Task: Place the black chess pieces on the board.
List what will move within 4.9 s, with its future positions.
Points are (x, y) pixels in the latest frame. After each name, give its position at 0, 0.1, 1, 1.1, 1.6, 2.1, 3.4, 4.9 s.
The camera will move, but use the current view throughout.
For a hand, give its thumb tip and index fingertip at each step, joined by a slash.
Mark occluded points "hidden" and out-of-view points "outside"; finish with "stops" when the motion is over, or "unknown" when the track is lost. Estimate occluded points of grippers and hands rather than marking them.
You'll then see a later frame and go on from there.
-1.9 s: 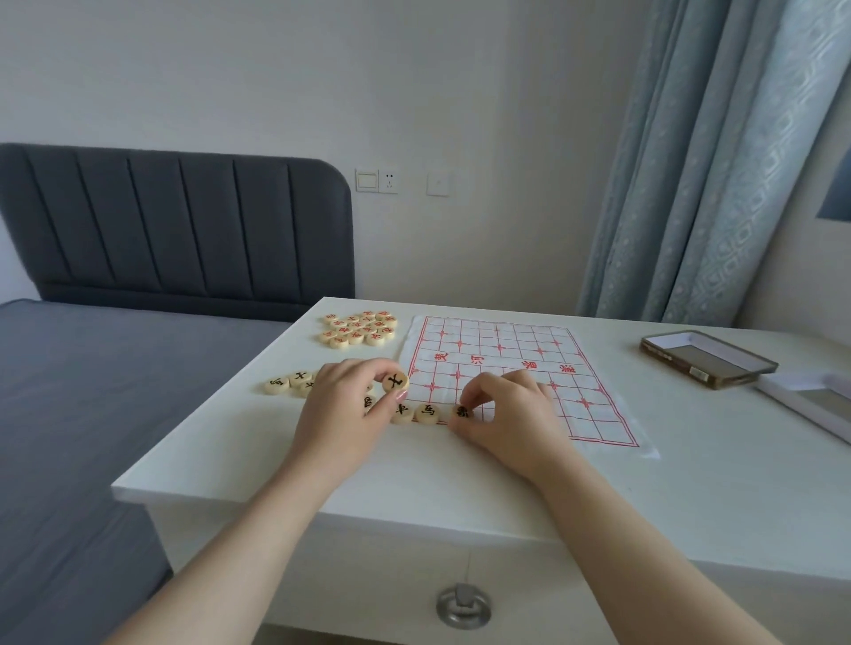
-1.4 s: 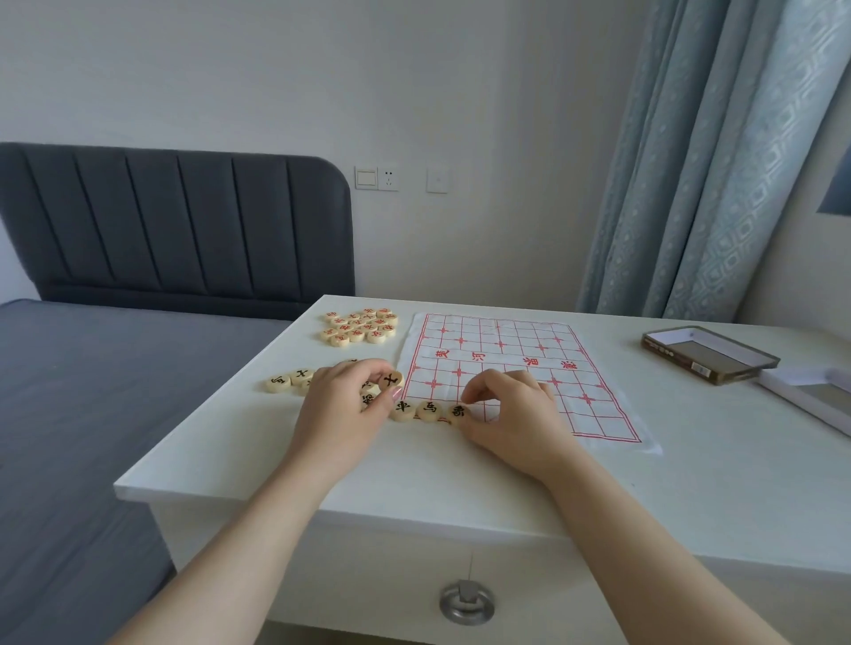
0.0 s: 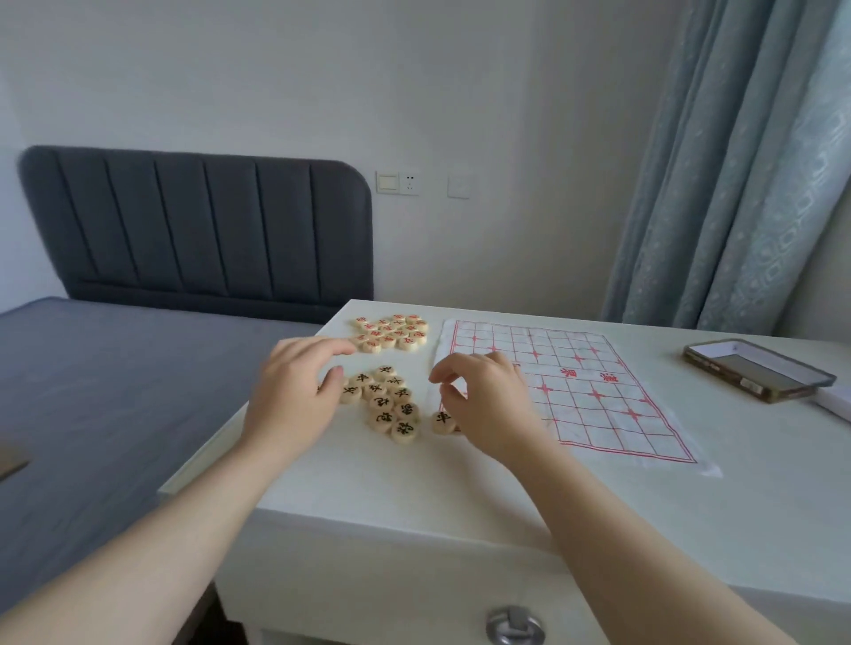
black general chess piece: (404, 431) (404, 431) (402, 431) (401, 432) (506, 407) (570, 436) stops
black horse chess piece: (310, 392) (310, 392) (310, 392) (310, 392) (310, 392) (310, 392) (310, 392) (341, 413)
left hand: (331, 364)/(352, 349) (308, 364)/(328, 342) (321, 377)/(337, 349) (324, 379)/(343, 352) (367, 393)/(390, 362) (377, 402)/(402, 378) (287, 363)/(302, 346) (316, 397)/(340, 381)
right hand: (450, 374)/(427, 366) (445, 361)/(421, 358) (397, 427)/(383, 413) (389, 429)/(383, 412) (491, 401)/(504, 392) (559, 429)/(566, 415) (409, 364)/(391, 356) (395, 379)/(374, 370)

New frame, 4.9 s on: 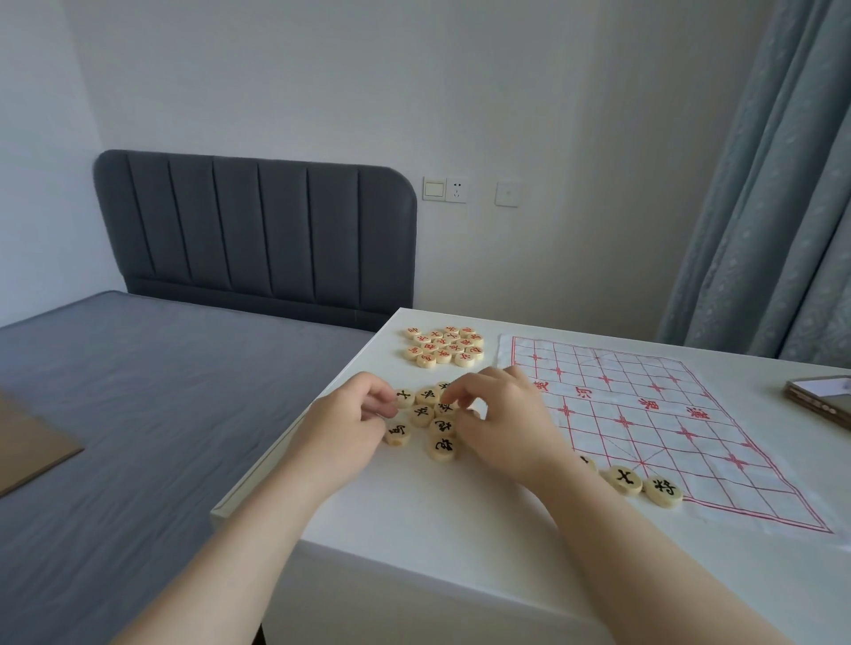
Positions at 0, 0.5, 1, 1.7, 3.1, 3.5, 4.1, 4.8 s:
black horse chess piece: (396, 434) (385, 422) (384, 418) (387, 419) (785, 510) (781, 515) (793, 517) hidden
black chariot chess piece: hidden (426, 395) (426, 395) (423, 396) outside (845, 526) (840, 527) (833, 527)
left hand: (373, 416)/(401, 400) (399, 407)/(401, 388) (392, 400)/(393, 379) (399, 400)/(396, 383) (824, 503)/(807, 464) (831, 512)/(805, 461) (820, 501)/(816, 455) (516, 437)/(552, 416)
right hand: (459, 402)/(436, 390) (487, 385)/(461, 382) (467, 386)/(445, 381) (423, 394)/(404, 384) (833, 521)/(812, 503) (833, 521)/(809, 492) (822, 518)/(814, 491) (672, 453)/(642, 427)

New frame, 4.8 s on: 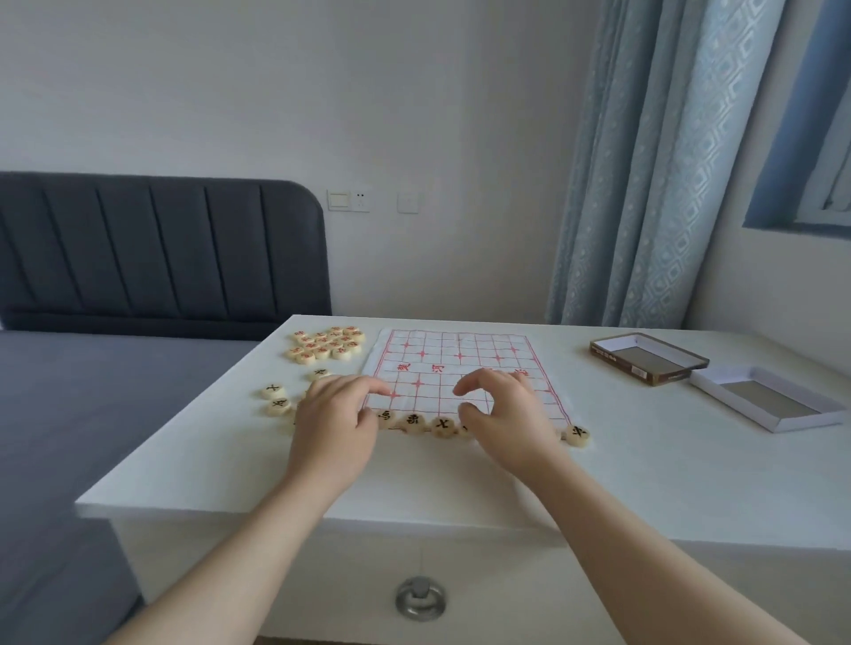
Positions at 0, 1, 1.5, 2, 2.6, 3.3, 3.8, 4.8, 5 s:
black advisor chess piece: (273, 391) (273, 391) (273, 391) (279, 394) (283, 390) (492, 419) (495, 430) stops
black elephant chess piece: (331, 412) (331, 412) (329, 402) (339, 392) (381, 388) (532, 417) (522, 430) stops
left hand: (357, 405)/(386, 385) (270, 397)/(294, 381) (234, 390)/(271, 381) (258, 386)/(290, 369) (289, 388)/(294, 376) (510, 408)/(506, 388) (514, 417)/(509, 390) (497, 419)/(500, 401) (497, 420)/(500, 401)
right hand: (466, 399)/(449, 384) (345, 397)/(325, 394) (319, 399)/(315, 385) (331, 387)/(327, 368) (374, 381)/(375, 366) (524, 411)/(524, 398) (514, 424)/(515, 413) (513, 418)/(509, 389) (502, 422)/(509, 398)

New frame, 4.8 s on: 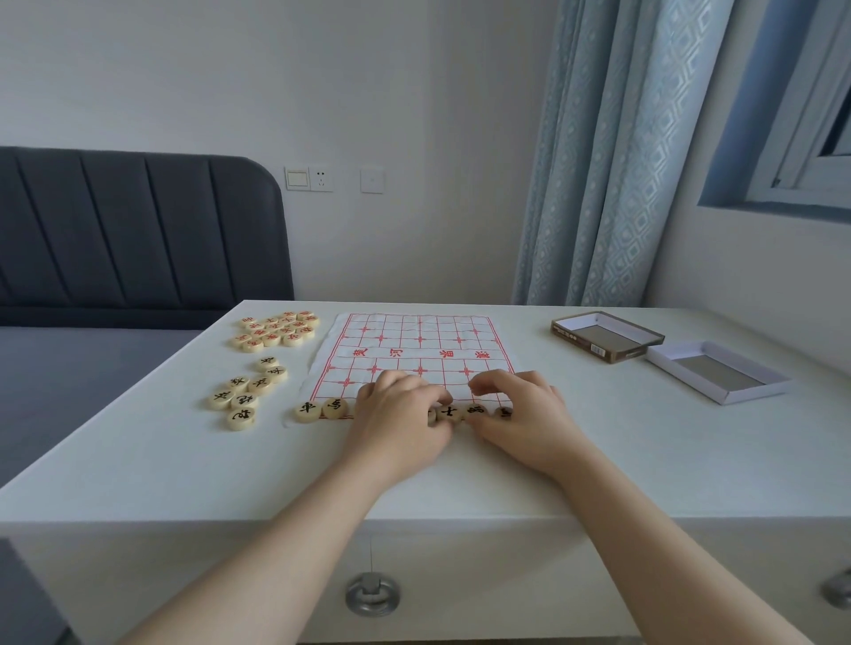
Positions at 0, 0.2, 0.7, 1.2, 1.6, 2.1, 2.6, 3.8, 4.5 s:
black soldier chess piece: (269, 363) (269, 363) (269, 363) (269, 363) (269, 363) (269, 363) (269, 363) (249, 367) (250, 371)
left hand: (452, 403)/(456, 384) (452, 403)/(456, 384) (455, 404)/(455, 385) (424, 396)/(435, 358) (427, 403)/(425, 392) (339, 382)/(351, 363) (214, 354)/(232, 337) (262, 373)/(282, 355) (262, 375)/(268, 354)
right hand: (468, 401)/(465, 372) (457, 406)/(464, 381) (467, 406)/(466, 378) (475, 400)/(470, 370) (474, 404)/(461, 384) (404, 388)/(394, 365) (293, 346)/(279, 339) (270, 373)/(273, 363) (269, 380)/(278, 367)

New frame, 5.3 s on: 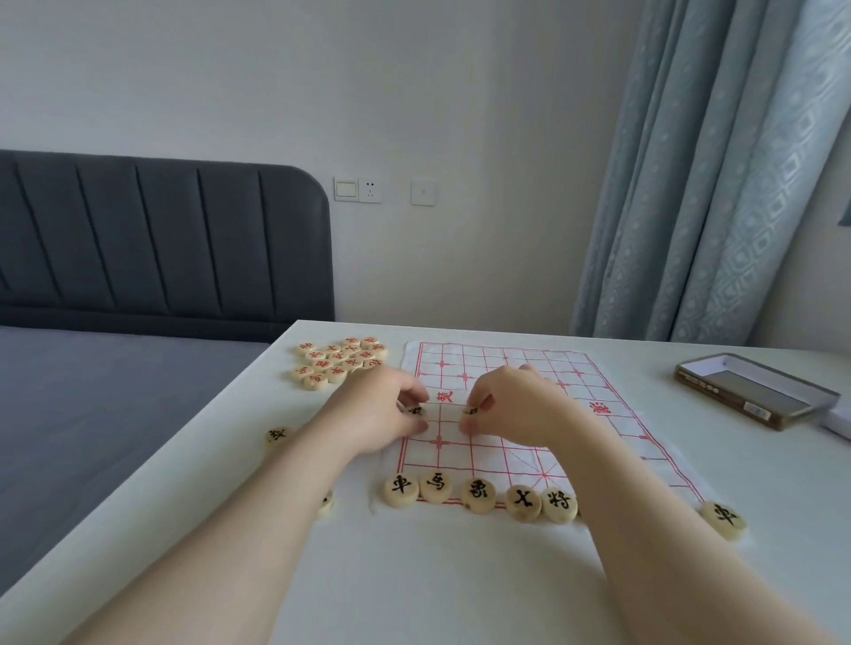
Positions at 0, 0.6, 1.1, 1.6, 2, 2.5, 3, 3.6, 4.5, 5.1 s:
black soldier chess piece: (326, 451) (326, 451) (326, 451) (326, 451) (326, 451) (323, 450) (336, 446) (453, 396) (594, 425) (593, 427)
black soldier chess piece: (278, 462) (278, 462) (278, 462) (278, 462) (278, 462) (278, 462) (260, 449) (379, 377) (531, 423) (531, 424)
left hand: (431, 420)/(433, 389) (420, 415)/(422, 394) (421, 412)/(420, 382) (296, 375)/(324, 374) (289, 449)/(301, 430) (237, 432)/(273, 417) (274, 460)/(286, 426) (394, 378)/(401, 363) (551, 424)/(532, 390) (544, 418)/(537, 402)
right hand: (452, 415)/(461, 398) (463, 422)/(448, 406) (459, 421)/(445, 401) (365, 390)/(346, 378) (336, 441)/(304, 422) (322, 443)/(297, 426) (327, 437)/(313, 418) (445, 382)/(431, 364) (586, 428)/(570, 399) (584, 427)/(571, 404)

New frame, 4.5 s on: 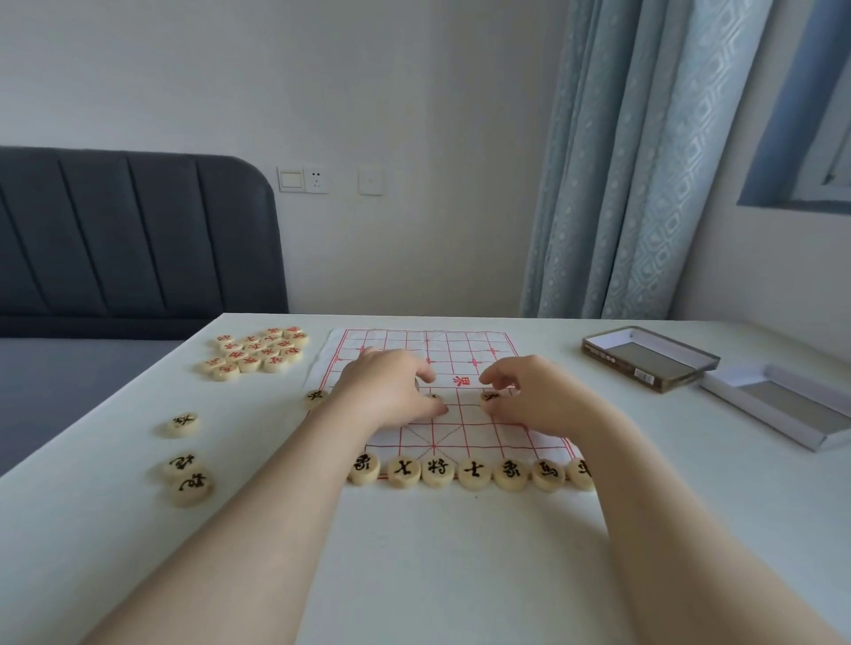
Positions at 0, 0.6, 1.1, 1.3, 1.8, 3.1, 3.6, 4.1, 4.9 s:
black soldier chess piece: (183, 423) (183, 423) (183, 423) (183, 423) (183, 423) (182, 422) (505, 375) (546, 402) (542, 408)
left hand: (449, 399)/(438, 369) (444, 394)/(441, 379) (444, 393)/(435, 369) (418, 354)/(417, 338) (110, 400)/(158, 366) (200, 420)/(207, 394) (517, 375)/(518, 360) (557, 400)/(555, 379) (277, 349)/(315, 354)
right hand: (484, 401)/(473, 375) (482, 400)/(473, 379) (476, 394)/(465, 372) (473, 354)/(468, 343) (253, 411)/(232, 398) (303, 380)/(308, 366) (591, 392)/(561, 382) (607, 396)/(578, 388) (402, 371)/(375, 365)

